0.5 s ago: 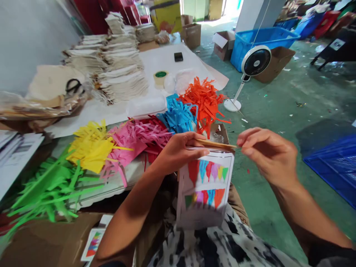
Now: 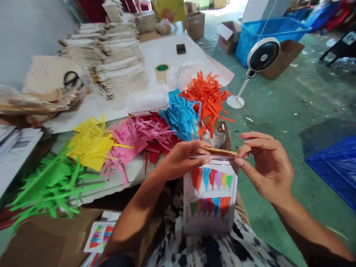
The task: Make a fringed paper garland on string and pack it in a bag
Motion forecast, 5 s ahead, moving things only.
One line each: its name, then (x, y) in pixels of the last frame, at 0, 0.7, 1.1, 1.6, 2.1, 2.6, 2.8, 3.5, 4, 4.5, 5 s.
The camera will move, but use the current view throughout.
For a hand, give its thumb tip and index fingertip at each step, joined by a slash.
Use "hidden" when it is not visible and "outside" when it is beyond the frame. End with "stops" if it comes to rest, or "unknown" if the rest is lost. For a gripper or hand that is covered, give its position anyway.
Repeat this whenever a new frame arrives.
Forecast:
stack of printed garland cards: (210, 193) (128, 146) (167, 200) (218, 209) (221, 217) (217, 216) (216, 217) (215, 214) (214, 211) (217, 211) (218, 211)
brown paper envelope: (218, 152) (121, 104) (121, 132) stops
left hand: (213, 161)/(214, 150) (108, 110)/(105, 96) (159, 155)/(164, 150) (217, 174)/(220, 170) (223, 191)/(223, 176) (217, 188)/(219, 175) (216, 187)/(219, 175) (219, 187)/(220, 176) (218, 182)/(218, 172) (223, 183)/(224, 174) (224, 184)/(225, 175)
right hand: (238, 163)/(249, 147) (202, 148)/(208, 129) (189, 160)/(200, 127) (225, 176)/(232, 148) (231, 189)/(246, 158) (233, 186)/(245, 161) (231, 188)/(244, 162) (228, 184)/(241, 161) (231, 187)/(234, 188) (224, 173)/(226, 175) (222, 175)/(226, 174)

